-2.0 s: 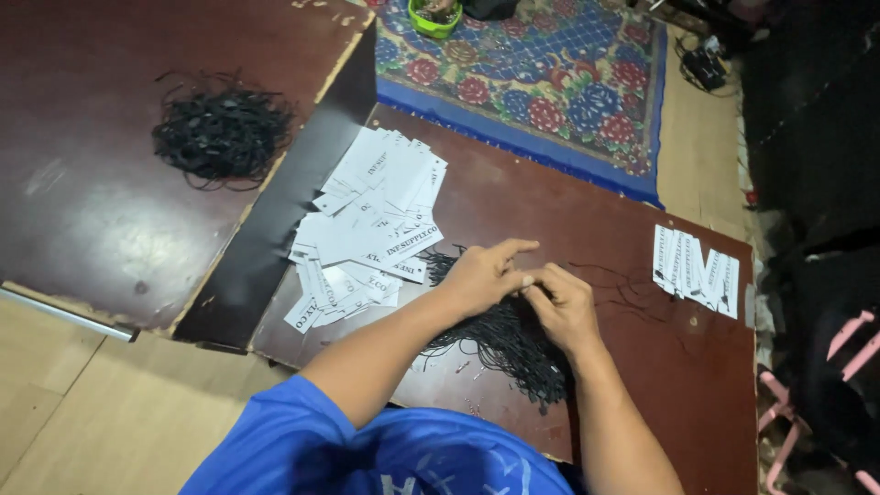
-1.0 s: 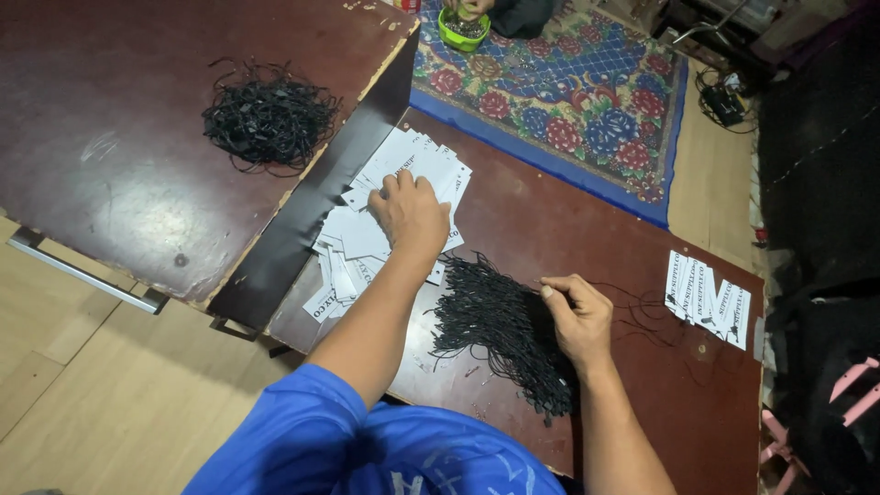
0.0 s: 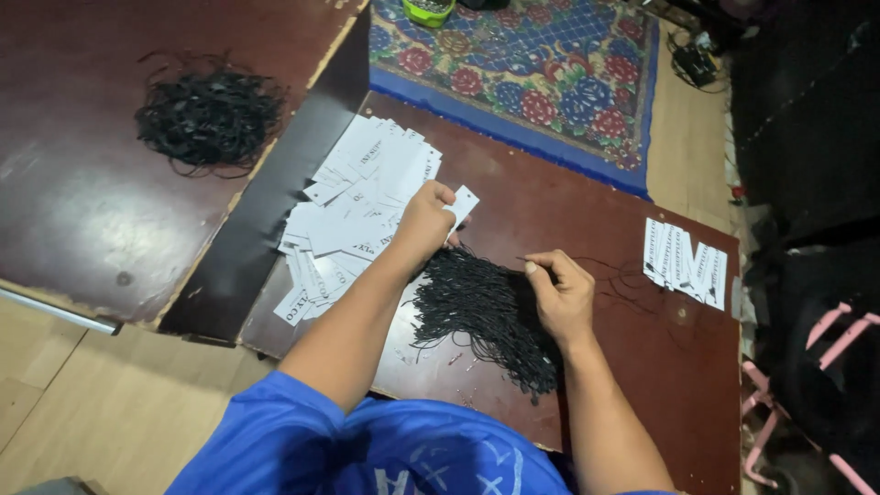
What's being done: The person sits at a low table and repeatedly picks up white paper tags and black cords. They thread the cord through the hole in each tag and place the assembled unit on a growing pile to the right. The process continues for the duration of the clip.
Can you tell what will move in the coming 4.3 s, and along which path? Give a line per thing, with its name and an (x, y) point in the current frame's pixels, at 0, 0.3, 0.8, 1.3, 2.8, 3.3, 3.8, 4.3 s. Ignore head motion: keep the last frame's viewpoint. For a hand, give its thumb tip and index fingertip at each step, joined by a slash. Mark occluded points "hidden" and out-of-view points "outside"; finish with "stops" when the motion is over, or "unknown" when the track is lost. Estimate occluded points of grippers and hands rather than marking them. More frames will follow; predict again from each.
white paper tag: (458, 209) (500, 228) (515, 244) (526, 253) (507, 285) (506, 287) (552, 237) (591, 220)
black cord: (524, 258) (534, 253) (546, 255) (548, 252) (521, 255) (522, 254) (530, 240) (524, 250)
left hand: (450, 223)/(453, 205) (489, 220)/(504, 214) (511, 262)/(509, 244) (510, 264)/(539, 235) (509, 247)/(510, 255) (510, 252)/(511, 258) (500, 229)/(499, 233) (476, 210)/(473, 212)
right hand: (528, 263)/(524, 260) (540, 258)/(536, 256) (550, 254)/(547, 253) (553, 254)/(550, 255) (520, 279)/(517, 257) (529, 268)/(526, 253) (561, 253)/(558, 251) (585, 248)/(581, 253)

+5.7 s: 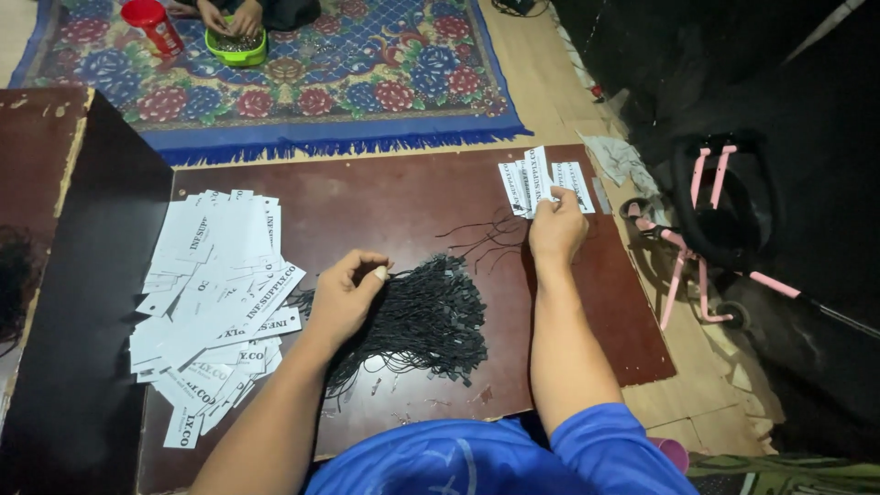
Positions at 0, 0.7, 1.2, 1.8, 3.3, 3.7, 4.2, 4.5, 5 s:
white paper tag: (538, 179) (525, 191) stops
left hand: (382, 271)/(387, 259) (354, 257)/(359, 247) (368, 265)/(373, 257) (375, 271)/(378, 261) (383, 273)/(383, 266) (383, 272)/(383, 265) (391, 274)/(392, 256) (418, 276)/(408, 271) (396, 273)/(392, 270)
right hand: (546, 206)/(546, 194) (469, 222)/(463, 214) (437, 255)/(432, 250) (440, 256)/(444, 251) (433, 259)/(430, 252) (437, 254)/(441, 252) (425, 256)/(421, 250) (419, 262)/(415, 256) (419, 262)/(412, 250)

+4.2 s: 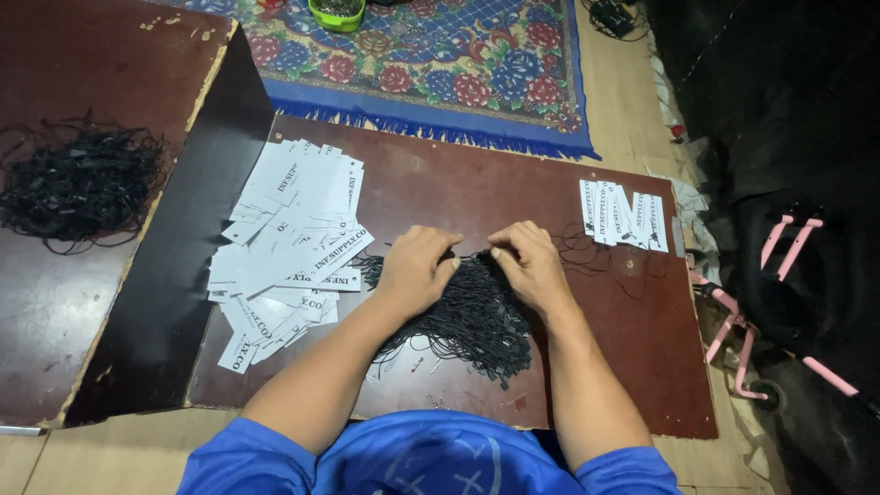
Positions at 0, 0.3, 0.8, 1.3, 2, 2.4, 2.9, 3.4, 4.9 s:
black cord: (472, 256) (477, 256) (471, 252) (471, 253) (464, 230) (464, 246) (467, 260) (464, 256) (454, 256)
left hand: (455, 260)/(460, 243) (477, 269)/(468, 262) (457, 261)/(453, 257) (459, 261)/(454, 259) (425, 226)/(422, 228) (458, 254)/(463, 240) (460, 260)/(469, 232) (464, 258)/(463, 253) (428, 231)/(423, 230)
right hand: (492, 251)/(490, 245) (486, 255)/(484, 249) (485, 255)/(481, 242) (485, 249)/(486, 253) (504, 238)/(504, 239) (472, 259)/(469, 246) (461, 263)/(463, 266) (466, 259)/(468, 261) (468, 254)/(470, 254)

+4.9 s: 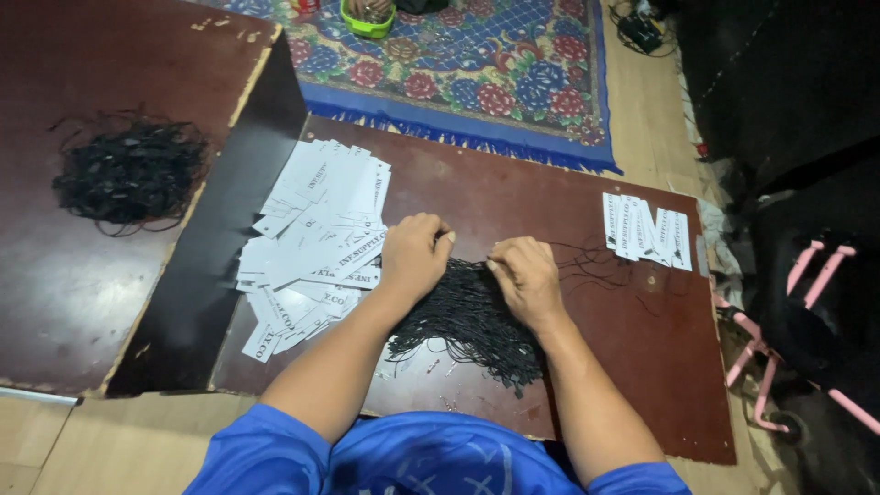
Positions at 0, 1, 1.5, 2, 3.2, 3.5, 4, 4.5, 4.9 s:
white paper tag: hidden hidden hidden (366, 168) (388, 173) (430, 201) (479, 244) (472, 243) (489, 258)
black cord: (476, 261) (500, 253) stops
left hand: (451, 235)/(446, 234) (374, 211)/(356, 206) (368, 211)/(356, 205) (360, 196)/(356, 202) (368, 193)/(366, 194) (420, 227)/(417, 201) (470, 253)/(483, 240) (467, 253)/(469, 240) (477, 273)/(498, 251)

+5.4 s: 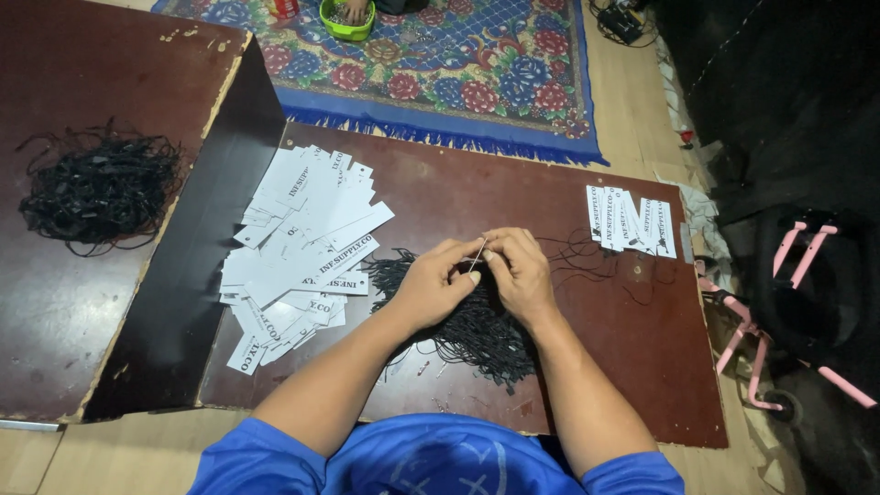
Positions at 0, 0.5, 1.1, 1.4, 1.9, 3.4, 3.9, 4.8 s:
white paper tag: (476, 257) (472, 289) (470, 300) (471, 242) (492, 216) (598, 187) (630, 212) (624, 217)
black cord: (483, 250) (479, 252) (469, 253) (472, 258) (467, 232) (545, 245) (578, 262) hidden
left hand: (473, 276)/(483, 245) (465, 261)/(481, 252) (465, 262)/(465, 268) (454, 248)/(458, 255) (416, 220)/(416, 223) (497, 316)/(515, 291) (479, 282)/(490, 258) (448, 248)/(457, 238)
right hand: (486, 249)/(487, 254) (483, 252)/(483, 257) (473, 264)/(467, 252) (488, 254)/(486, 253) (504, 242)/(506, 244) (580, 225)/(583, 224) (630, 236)/(632, 236) (498, 254)/(492, 247)

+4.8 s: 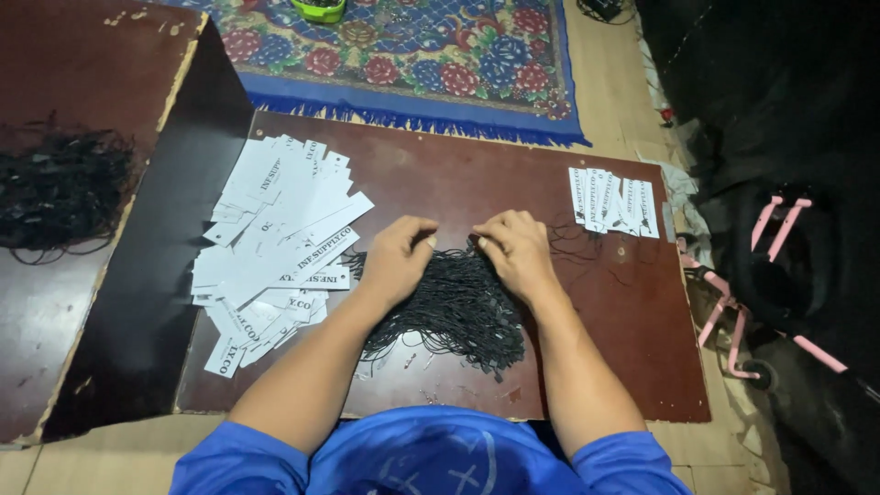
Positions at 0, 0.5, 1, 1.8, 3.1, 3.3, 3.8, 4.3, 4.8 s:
black cord: hidden hidden (456, 248) (460, 249) (453, 228) (447, 237) (449, 243) (448, 233) (449, 251)
left hand: (431, 238)/(439, 227) (440, 246)/(446, 237) (440, 249)/(447, 239) (456, 264)/(459, 231) (396, 214)/(397, 212) (414, 224)/(418, 220) (442, 248)/(446, 232) (426, 232)/(432, 222) (443, 251)/(456, 231)
right hand: (482, 242)/(476, 234) (479, 250)/(476, 243) (479, 252)/(473, 246) (469, 244)/(471, 246) (513, 225)/(509, 222) (495, 234)/(491, 227) (456, 258)/(457, 245) (470, 241)/(468, 238) (452, 258)/(450, 254)

